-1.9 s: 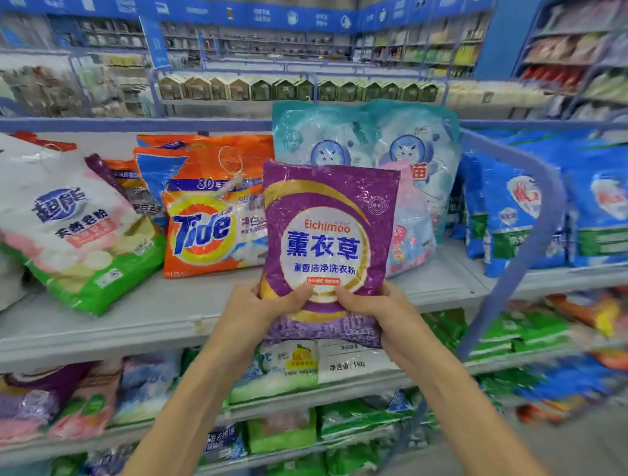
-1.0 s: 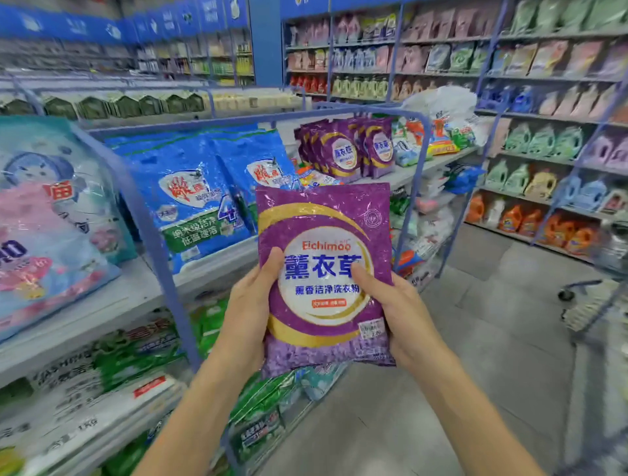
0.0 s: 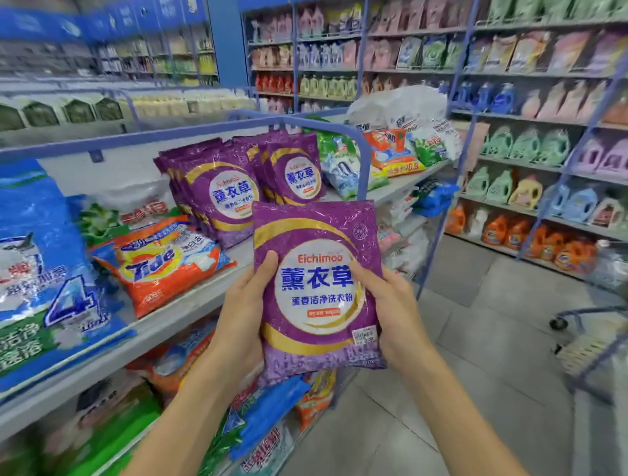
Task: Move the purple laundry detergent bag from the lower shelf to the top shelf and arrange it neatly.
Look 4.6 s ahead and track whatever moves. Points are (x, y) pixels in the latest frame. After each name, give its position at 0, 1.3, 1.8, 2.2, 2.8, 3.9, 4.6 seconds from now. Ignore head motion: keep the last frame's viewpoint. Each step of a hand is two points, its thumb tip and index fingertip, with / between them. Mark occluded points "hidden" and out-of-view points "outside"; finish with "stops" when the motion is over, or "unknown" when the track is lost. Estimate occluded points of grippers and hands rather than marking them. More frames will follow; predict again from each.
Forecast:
purple Eichimoo detergent bag: (317, 288) (242, 200) (241, 201) (239, 199) stops
left hand: (279, 255)/(294, 254) (209, 175)/(212, 175) (254, 244)/(228, 218) (246, 244)/(230, 219) (263, 277)/(237, 271) unknown
right hand: (350, 266)/(344, 261) (258, 166)/(251, 172) (271, 236)/(268, 211) (271, 234)/(270, 213) (296, 244)/(287, 229) outside unknown

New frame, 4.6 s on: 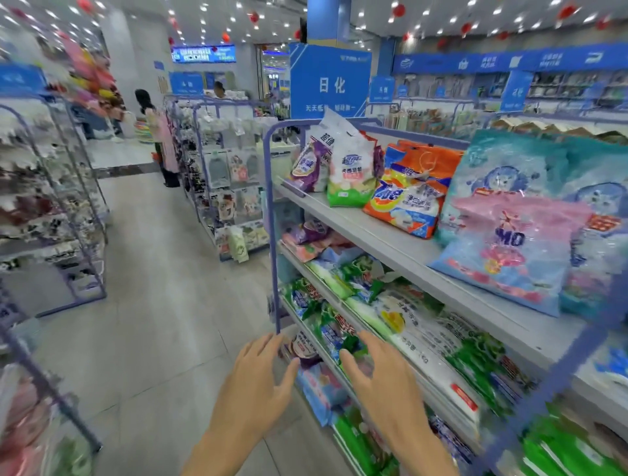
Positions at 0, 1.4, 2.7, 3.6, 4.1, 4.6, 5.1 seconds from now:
purple Eichimoo detergent bag: (309, 165) (309, 165) (303, 185) (355, 352) outside hidden hidden
left hand: (296, 351)/(283, 320) (282, 170)/(283, 163) (279, 200)/(294, 196) (347, 333)/(362, 367) outside unknown
right hand: (343, 348)/(356, 324) (292, 174)/(311, 172) (298, 188)/(314, 200) (347, 389)/(383, 418) outside unknown

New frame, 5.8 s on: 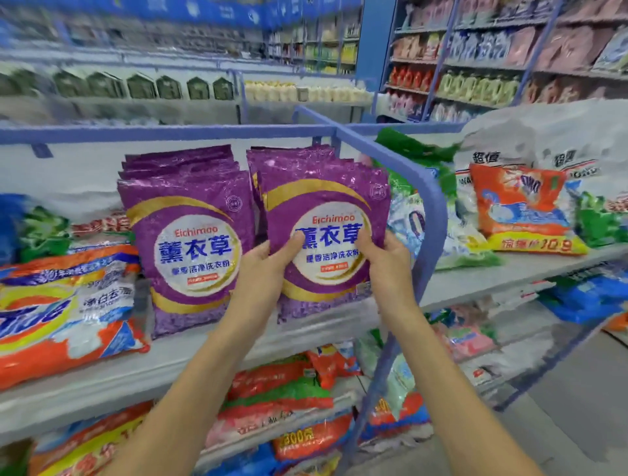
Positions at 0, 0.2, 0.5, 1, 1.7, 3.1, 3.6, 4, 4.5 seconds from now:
purple Eichimoo detergent bag: (327, 243) (330, 253) (332, 248) (328, 238) (328, 236) (279, 275) stops
left hand: (304, 235)/(309, 235) (297, 235)/(287, 233) (333, 311)/(292, 274) (313, 305)/(295, 275) (317, 302)/(298, 285) outside unknown
right hand: (360, 232)/(352, 228) (368, 228)/(359, 235) (347, 272)/(360, 249) (340, 286)/(358, 244) (342, 290)/(356, 250) outside unknown

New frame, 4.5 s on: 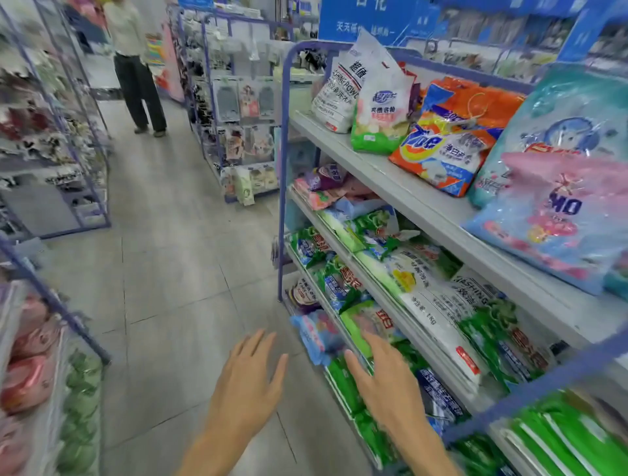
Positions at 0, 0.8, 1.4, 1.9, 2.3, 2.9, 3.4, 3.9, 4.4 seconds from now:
purple Eichimoo detergent bag: (324, 178) (324, 178) (324, 178) (315, 170) (292, 164) (323, 202) (499, 451) hidden hidden
left hand: (283, 353)/(272, 328) (262, 192)/(263, 189) (310, 165)/(309, 171) (309, 168)/(307, 168) (273, 161)/(280, 159) (287, 197)/(308, 204) (424, 406)/(464, 407) unknown
right hand: (349, 351)/(358, 334) (294, 201)/(309, 201) (316, 171)/(320, 186) (302, 165)/(317, 180) (275, 171)/(293, 170) (282, 205)/(316, 208) (412, 466)/outside unknown

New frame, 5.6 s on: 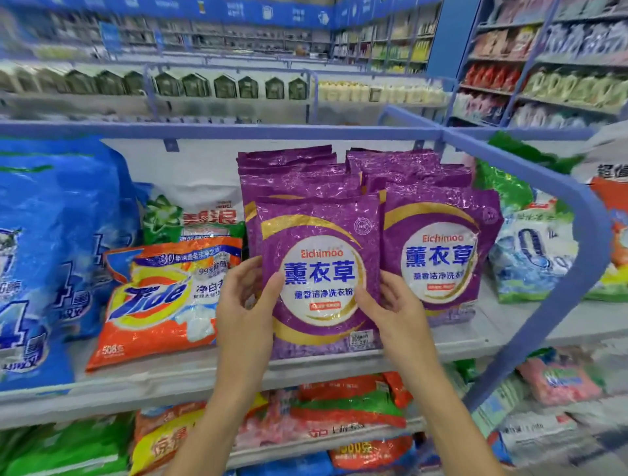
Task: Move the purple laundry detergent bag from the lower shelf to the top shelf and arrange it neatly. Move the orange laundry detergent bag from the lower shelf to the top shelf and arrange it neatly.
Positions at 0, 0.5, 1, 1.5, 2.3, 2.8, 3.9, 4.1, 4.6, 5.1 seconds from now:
small orange Tide detergent bag: (167, 302) (167, 302) (167, 302) (167, 302) (146, 303) (21, 382) hidden hidden hidden outside
left hand: (281, 273)/(263, 258) (308, 344)/(282, 303) (302, 334)/(274, 286) (237, 340)/(205, 316) (121, 292)/(132, 301) outside unknown
right hand: (355, 289)/(361, 271) (338, 332)/(355, 307) (351, 330)/(373, 306) (283, 362)/(281, 320) (165, 319)/(209, 259) (32, 378)/(73, 334) unknown

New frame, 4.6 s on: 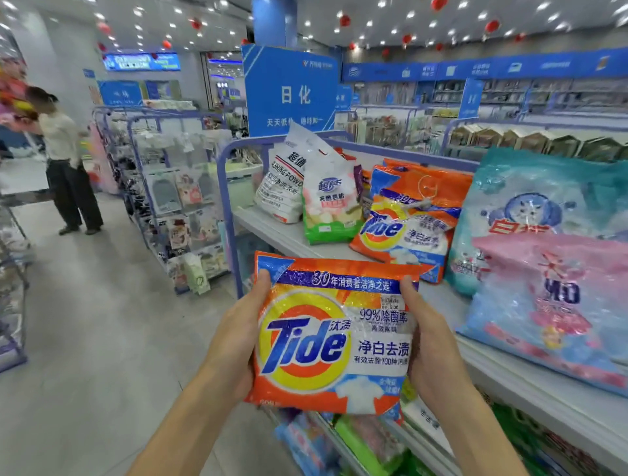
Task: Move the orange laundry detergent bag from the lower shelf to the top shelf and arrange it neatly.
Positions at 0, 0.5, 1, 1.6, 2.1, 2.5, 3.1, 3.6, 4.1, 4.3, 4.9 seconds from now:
small orange Tide detergent bag: (334, 336) (315, 249) (368, 226) (383, 248) (377, 239) stops
white and green soap powder bag: (331, 194) (331, 194) (331, 194) (331, 194) (325, 195) (304, 186) (281, 184) (276, 183) (276, 183) (276, 183) hidden
purple Eichimoo detergent bag: hidden (348, 171) (348, 171) (348, 171) (348, 171) (348, 171) (348, 171) (335, 192) (329, 180) (334, 197) (485, 404)
left hand: (273, 270)/(302, 293) (284, 205)/(302, 222) (349, 189)/(358, 195) (348, 208)/(351, 206) (326, 208)/(320, 210) (292, 196)/(296, 187) (274, 187)/(265, 171) (321, 203)/(326, 188) (315, 187)/(315, 177) (316, 179)/(332, 189) (463, 321)/(483, 353)
right hand: (399, 280)/(374, 284) (338, 227)/(337, 231) (400, 204)/(389, 213) (409, 224)/(423, 222) (324, 208)/(346, 193) (302, 198)/(326, 199) (296, 200)/(311, 203) (333, 209)/(349, 209) (323, 191)/(327, 185) (334, 211)/(343, 211) (547, 444)/(534, 440)

